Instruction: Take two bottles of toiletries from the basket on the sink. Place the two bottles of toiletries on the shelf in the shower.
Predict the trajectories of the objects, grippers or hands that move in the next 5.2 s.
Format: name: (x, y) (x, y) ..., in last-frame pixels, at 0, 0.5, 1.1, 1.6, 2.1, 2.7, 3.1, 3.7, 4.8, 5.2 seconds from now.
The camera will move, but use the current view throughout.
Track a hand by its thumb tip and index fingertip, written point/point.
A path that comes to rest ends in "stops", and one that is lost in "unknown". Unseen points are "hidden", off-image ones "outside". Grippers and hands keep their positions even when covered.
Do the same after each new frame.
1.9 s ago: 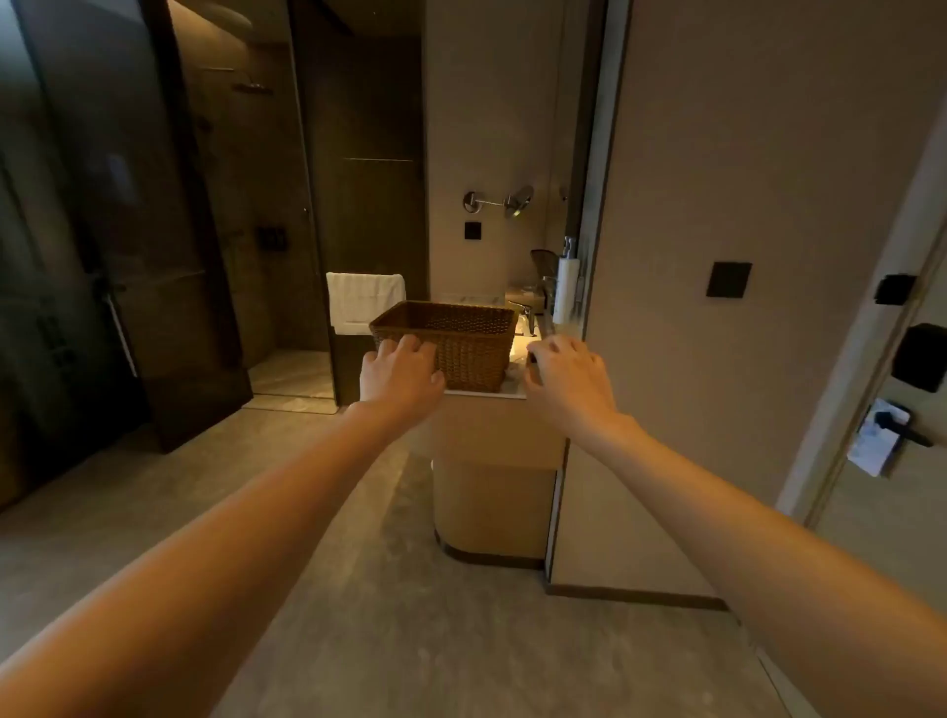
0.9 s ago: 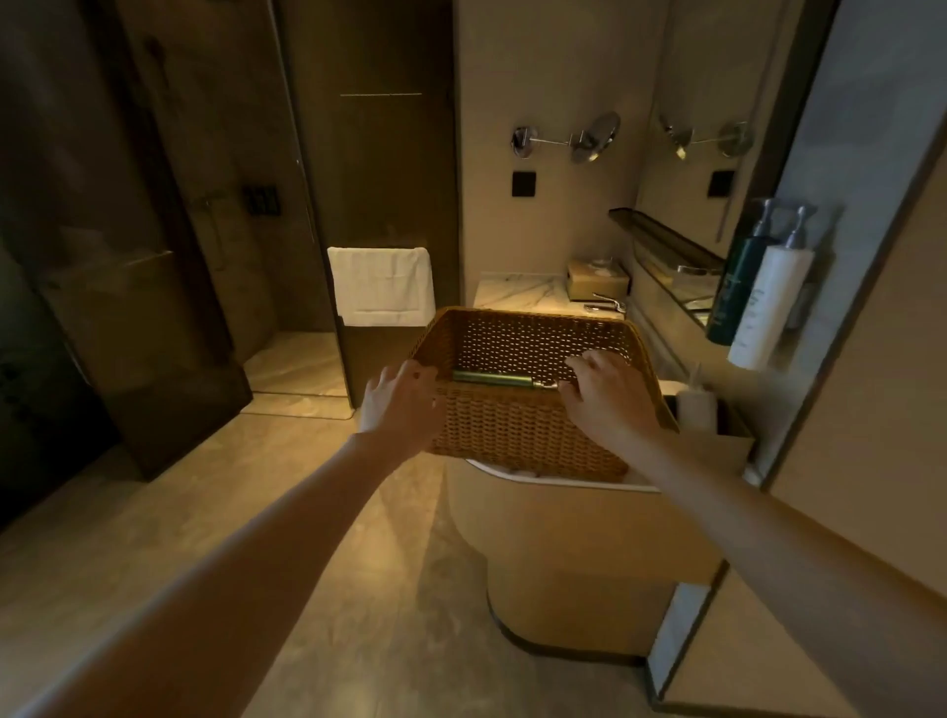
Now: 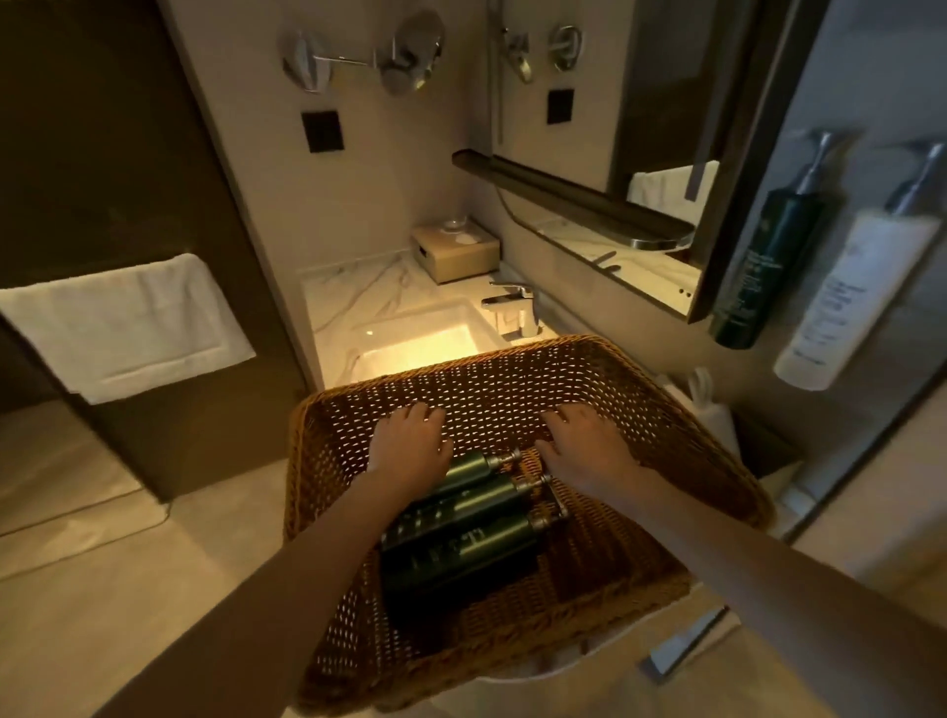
dark green body cleanser pump bottle: (451, 478) (442, 477) (452, 435) (409, 377) (364, 382) (176, 399) outside outside outside outside
dark green shampoo pump bottle: (456, 509) (456, 509) (456, 509) (434, 519) (430, 491) (378, 388) outside outside outside outside
left hand: (451, 435)/(440, 404) (458, 487)/(455, 461) (483, 447)/(480, 403) (445, 388)/(436, 330) (400, 383)/(387, 328) (238, 382)/(187, 288) outside outside outside outside
right hand: (534, 437)/(542, 413) (535, 461)/(547, 439) (524, 459)/(541, 456) (458, 464)/(496, 457) (419, 465)/(460, 458) (370, 399)/(420, 300) outside outside outside outside

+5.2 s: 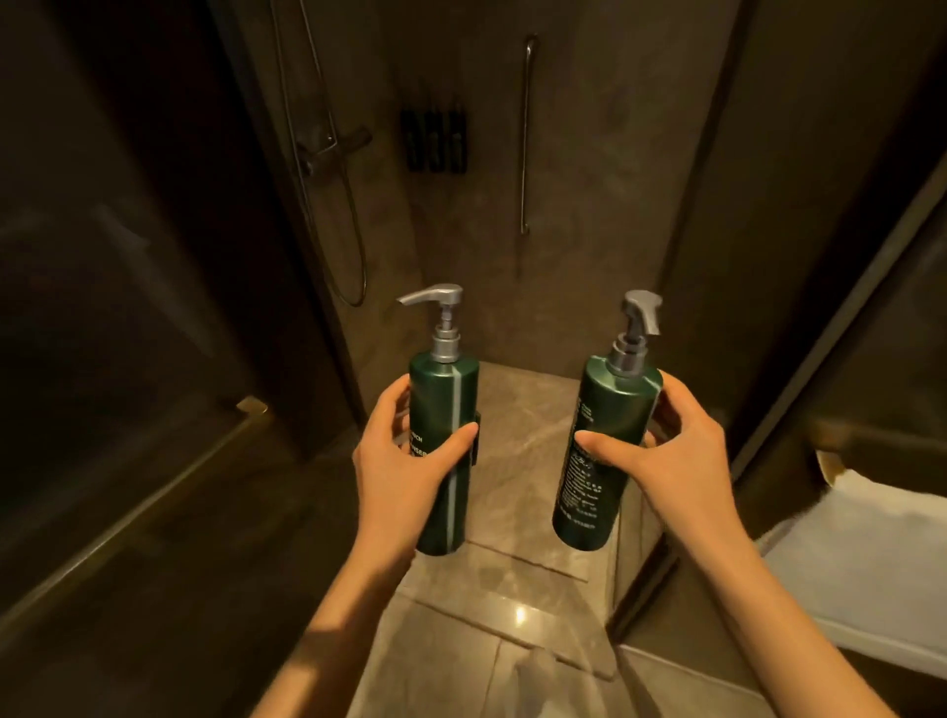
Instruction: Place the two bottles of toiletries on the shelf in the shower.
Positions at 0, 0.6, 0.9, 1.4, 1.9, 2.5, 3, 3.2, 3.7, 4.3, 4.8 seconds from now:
dark green body cleanser pump bottle: (442, 441) (430, 201) (376, 129) (314, 64) (237, 30) (213, 49) (209, 53) (203, 53) (212, 56) hidden hidden
dark green shampoo pump bottle: (605, 444) (496, 178) (426, 107) (342, 64) (270, 20) (224, 47) (211, 57) (209, 55) (230, 48) hidden hidden
left hand: (475, 431)/(426, 370) (445, 199)/(412, 171) (389, 125)/(362, 109) (321, 71)/(285, 48) (237, 25)/outside (209, 40)/(160, 12) (226, 87)/(186, 53) (224, 89)/(181, 60) (272, 135)/(242, 124) (401, 282)/(384, 291) (536, 350)/(539, 371)
right hand: (574, 435)/(617, 365) (484, 184)/(500, 150) (415, 114)/(423, 81) (335, 68)/(323, 41) (260, 13)/outside (206, 33)/(184, 2) (226, 95)/(206, 62) (225, 94)/(206, 63) (282, 121)/(264, 109) (378, 258)/(364, 265) (495, 327)/(481, 343)

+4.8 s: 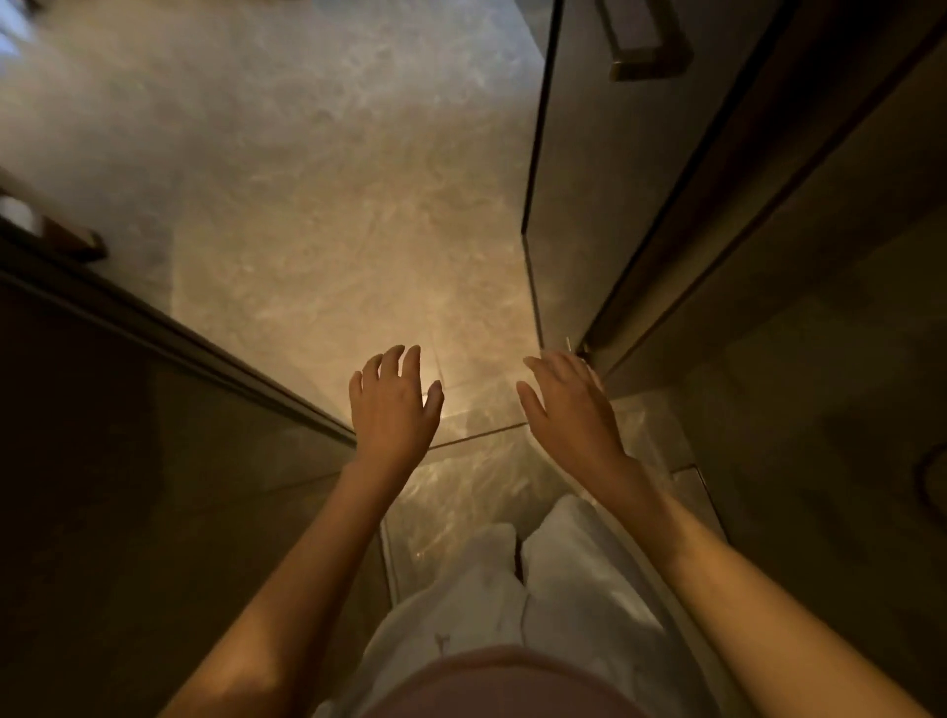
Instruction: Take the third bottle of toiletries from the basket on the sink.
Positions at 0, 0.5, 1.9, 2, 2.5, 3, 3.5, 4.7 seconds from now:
left hand: (433, 381)/(411, 347) (340, 247)/(322, 230) outside outside outside outside outside outside
right hand: (522, 383)/(527, 358) (425, 206)/(424, 193) outside outside outside outside outside outside

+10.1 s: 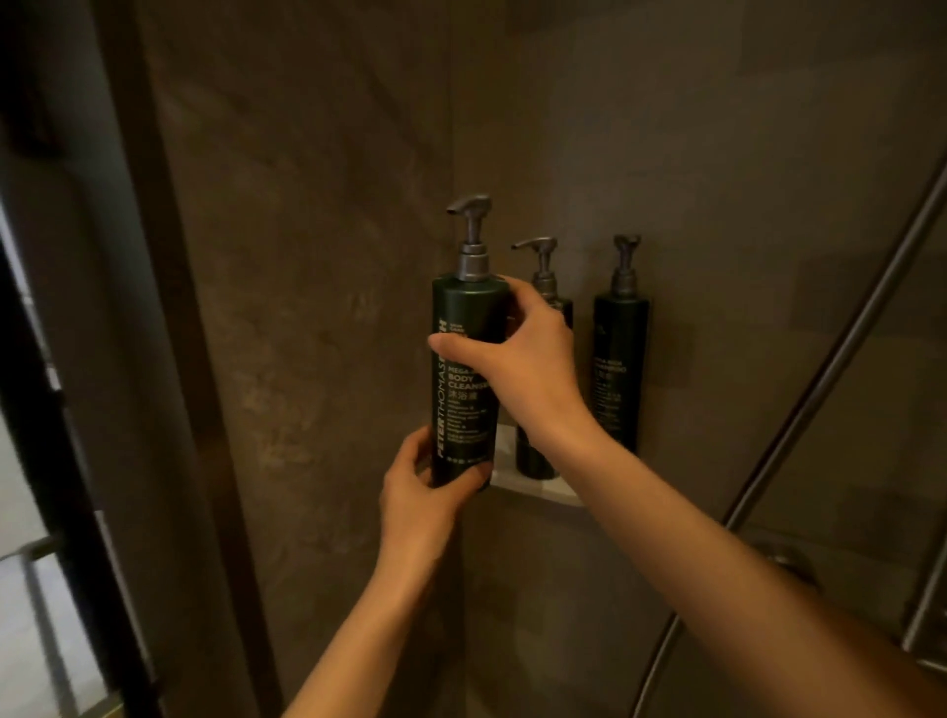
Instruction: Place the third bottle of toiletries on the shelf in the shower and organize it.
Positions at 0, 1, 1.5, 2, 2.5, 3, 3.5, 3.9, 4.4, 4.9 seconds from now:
dark green body cleanser pump bottle: (545, 370) (545, 370) (545, 370) (531, 375) (536, 367) (538, 367) (535, 365) (529, 364) (530, 364) (522, 360)
left hand: (488, 467)/(443, 418) (467, 436)/(438, 396) (483, 407)/(438, 373) (492, 404)/(447, 372) (487, 398)/(465, 359) (498, 397)/(459, 361) (499, 396)/(457, 361) (492, 391)/(461, 356) (491, 391)/(456, 361) (492, 401)/(463, 359)
right hand: (430, 335)/(478, 274) (434, 340)/(485, 295) (467, 399)/(497, 335) (497, 398)/(565, 346) (513, 388)/(556, 344) (514, 390)/(556, 351) (509, 394)/(557, 356) (507, 396)/(546, 356) (505, 395)/(551, 358) (522, 397)/(561, 354)

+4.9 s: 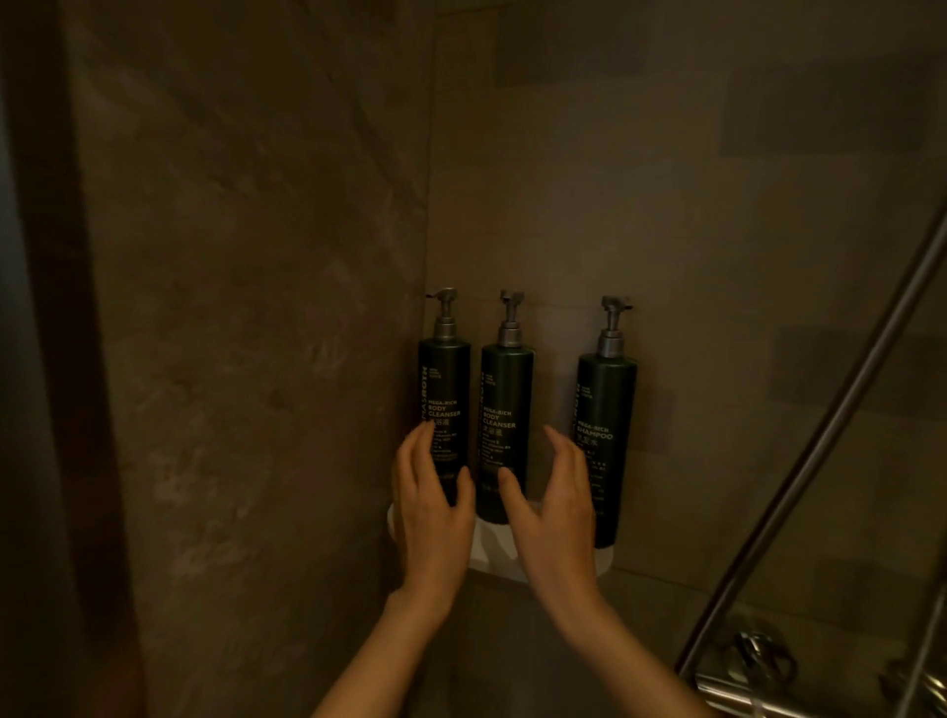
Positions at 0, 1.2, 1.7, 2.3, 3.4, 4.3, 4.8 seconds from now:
dark green shampoo pump bottle: (601, 440) (583, 433) (573, 432) stops
left hand: (465, 467)/(433, 419) (524, 459)/(477, 405) (521, 458)/(476, 404) (521, 459)/(477, 404) (443, 433)/(411, 393) (454, 453)/(414, 403) (510, 468)/(477, 411)
right hand: (503, 466)/(545, 418) (554, 457)/(615, 421) (543, 465)/(592, 425) (542, 462)/(586, 424) (493, 464)/(531, 405) (480, 490)/(494, 418) (540, 461)/(604, 410)

